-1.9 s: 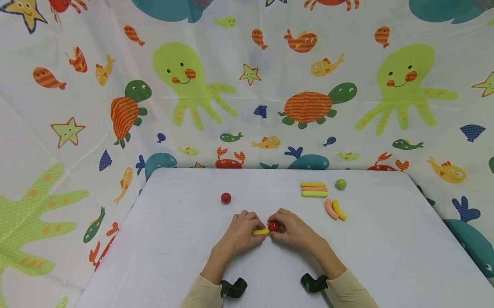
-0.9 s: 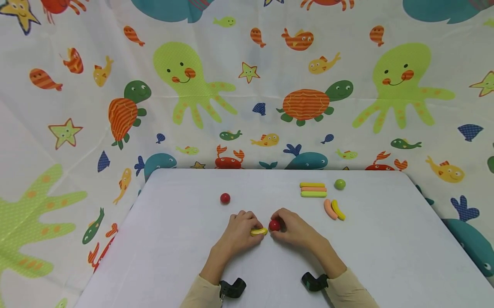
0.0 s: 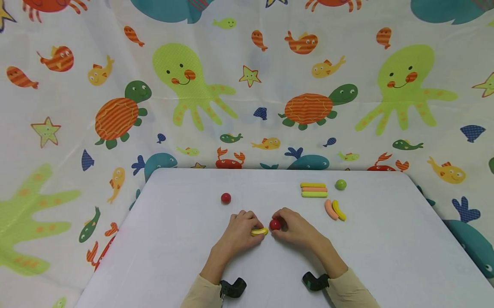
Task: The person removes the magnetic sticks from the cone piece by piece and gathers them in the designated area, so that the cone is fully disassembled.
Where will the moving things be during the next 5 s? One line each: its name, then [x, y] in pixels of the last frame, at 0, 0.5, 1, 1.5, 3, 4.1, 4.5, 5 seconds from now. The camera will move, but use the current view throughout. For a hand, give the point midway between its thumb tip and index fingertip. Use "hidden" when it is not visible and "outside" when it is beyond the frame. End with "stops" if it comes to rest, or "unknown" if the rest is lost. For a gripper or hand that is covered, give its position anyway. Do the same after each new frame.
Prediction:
red magnetic ball: [275, 224] [277, 220] [280, 218] [282, 217] [321, 190] [347, 194] stops
right hand: [269, 228] [271, 224] [274, 221] [277, 220] [317, 190] [345, 193] stops

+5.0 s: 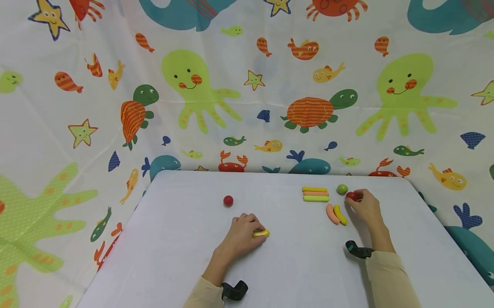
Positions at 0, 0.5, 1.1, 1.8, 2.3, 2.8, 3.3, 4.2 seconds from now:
curved yellow magnetic stick: [260, 234] [260, 233] [260, 233] [260, 234] [260, 236] [260, 234] [265, 230] [272, 230]
dark blue magnetic ball: hidden hidden hidden hidden [244, 226] [243, 228] [248, 227] [255, 227]
left hand: [261, 235] [260, 235] [260, 235] [259, 234] [247, 228] [244, 229] [249, 229] [253, 229]
right hand: [348, 198] [348, 197] [348, 197] [352, 197] [350, 189] [335, 189] [320, 192] [286, 208]

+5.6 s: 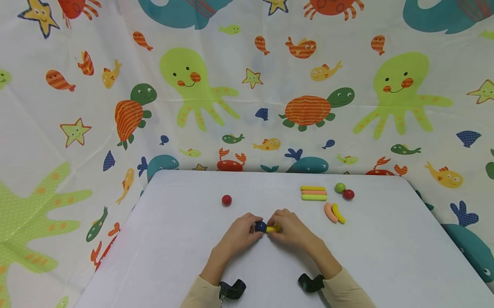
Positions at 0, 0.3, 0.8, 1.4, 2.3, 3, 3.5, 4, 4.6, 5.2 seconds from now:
curved yellow magnetic stick: [276, 229] [276, 229] [276, 229] [277, 229] [281, 228] [285, 227] [285, 223] [288, 219] [297, 216] [306, 210]
right hand: [264, 233] [264, 233] [264, 233] [266, 233] [270, 230] [279, 230] [281, 228] [284, 223] [294, 219] [303, 214]

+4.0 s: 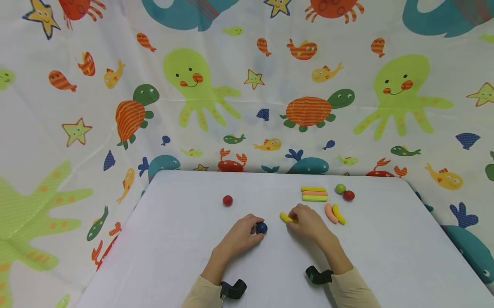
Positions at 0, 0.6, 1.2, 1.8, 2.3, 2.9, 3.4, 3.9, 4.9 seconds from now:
curved yellow magnetic stick: [289, 220] [297, 216] [307, 210] [316, 208] [320, 208] [324, 208] hidden hidden [323, 214]
dark blue magnetic ball: [262, 228] [262, 228] [261, 227] [261, 226] [262, 227] [260, 226] [253, 219] [235, 207] [221, 204]
left hand: [260, 230] [260, 230] [259, 229] [259, 228] [259, 228] [258, 228] [250, 220] [232, 209] [218, 205]
right hand: [285, 223] [294, 219] [303, 214] [314, 213] [319, 213] [320, 212] [312, 207] [299, 207] [285, 218]

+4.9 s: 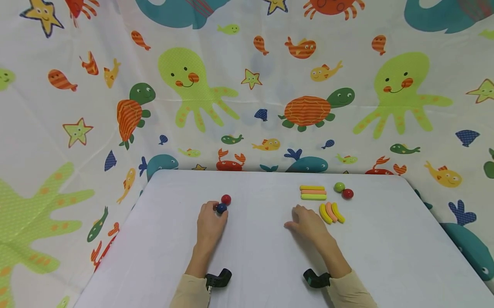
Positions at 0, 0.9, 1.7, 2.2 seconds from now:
left hand: [217, 209] [217, 210] [217, 208] [220, 199]

